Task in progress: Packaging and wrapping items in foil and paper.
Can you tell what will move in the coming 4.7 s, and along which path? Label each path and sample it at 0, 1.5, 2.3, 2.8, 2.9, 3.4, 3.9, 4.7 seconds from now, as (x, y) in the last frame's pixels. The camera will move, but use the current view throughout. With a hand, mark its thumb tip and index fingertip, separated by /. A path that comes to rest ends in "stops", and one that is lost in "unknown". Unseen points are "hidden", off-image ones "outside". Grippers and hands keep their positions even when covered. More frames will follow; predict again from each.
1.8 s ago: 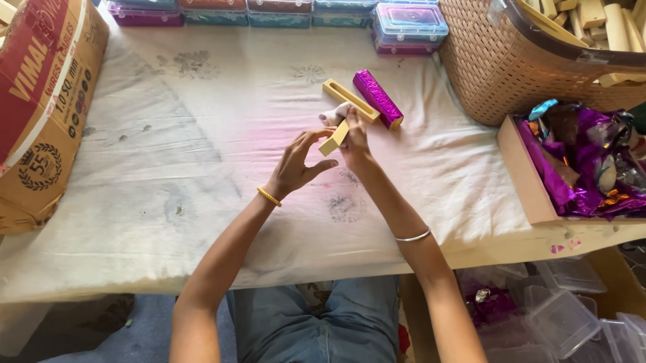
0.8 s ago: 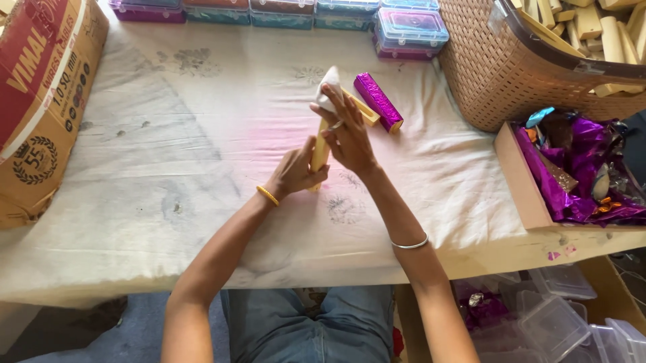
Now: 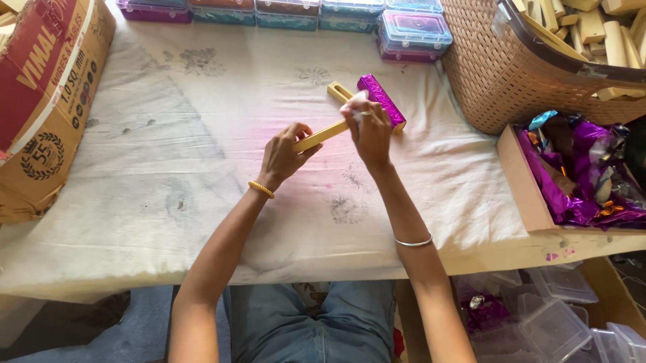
slotted wooden block: (323, 135) (311, 133) (311, 141) (310, 142) stops
small white cloth: (356, 103) (321, 125) (319, 128) (328, 129) (320, 129) stops
left hand: (320, 145)/(309, 134) (307, 136)/(297, 120) (310, 144)/(298, 121) (307, 142)/(295, 125) stops
right hand: (346, 108)/(352, 105) (324, 123)/(334, 124) (313, 137)/(327, 130) (319, 135)/(331, 132) (313, 141)/(324, 136) (310, 143)/(322, 134) (309, 144)/(321, 134) (318, 137)/(327, 131)

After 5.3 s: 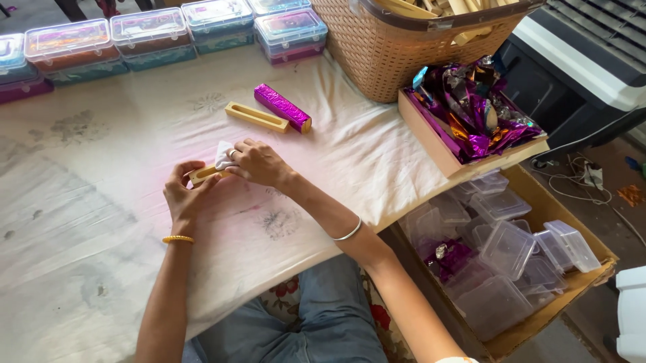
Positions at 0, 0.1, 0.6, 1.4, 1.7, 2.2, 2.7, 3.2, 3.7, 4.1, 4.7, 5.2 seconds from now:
slotted wooden block: (214, 171) (214, 171) (213, 172) (228, 173) (229, 175) (230, 178) (230, 177) (231, 179) (231, 177) (231, 178) (231, 179) (226, 171)
small white cloth: (224, 155) (224, 155) (219, 160) (231, 158) (231, 160) (233, 163) (233, 162) (234, 165) (233, 164) (234, 164) (233, 165) (239, 153)
left hand: (217, 175)/(200, 163) (218, 174)/(201, 164) (217, 175)/(201, 163) (230, 178)/(221, 165) (231, 181)/(221, 168) (234, 184)/(224, 170) (234, 184)/(224, 169) (233, 185)/(224, 170) (233, 185)/(224, 170) (234, 186)/(224, 170) (232, 187)/(222, 171) (220, 183)/(207, 169)
right hand: (228, 170)/(231, 153) (228, 171)/(232, 153) (227, 170)/(229, 159) (237, 176)/(240, 159) (237, 180)/(241, 162) (242, 182)/(244, 166) (242, 181)/(244, 166) (243, 184)/(241, 168) (243, 183)/(243, 165) (242, 186)/(244, 169) (240, 188)/(243, 168) (243, 174)/(249, 162)

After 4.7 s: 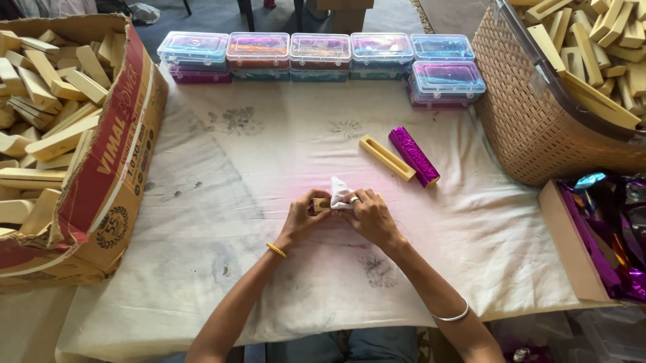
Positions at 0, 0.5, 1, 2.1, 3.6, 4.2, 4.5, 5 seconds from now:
left hand: (331, 212)/(328, 195) (324, 207)/(318, 191) (324, 207)/(319, 191) (322, 207)/(315, 193) (327, 211)/(320, 198) stops
right hand: (339, 216)/(347, 199) (345, 205)/(354, 196) (340, 208)/(351, 194) (336, 213)/(344, 193) (337, 217)/(346, 194) (339, 218)/(347, 194) stops

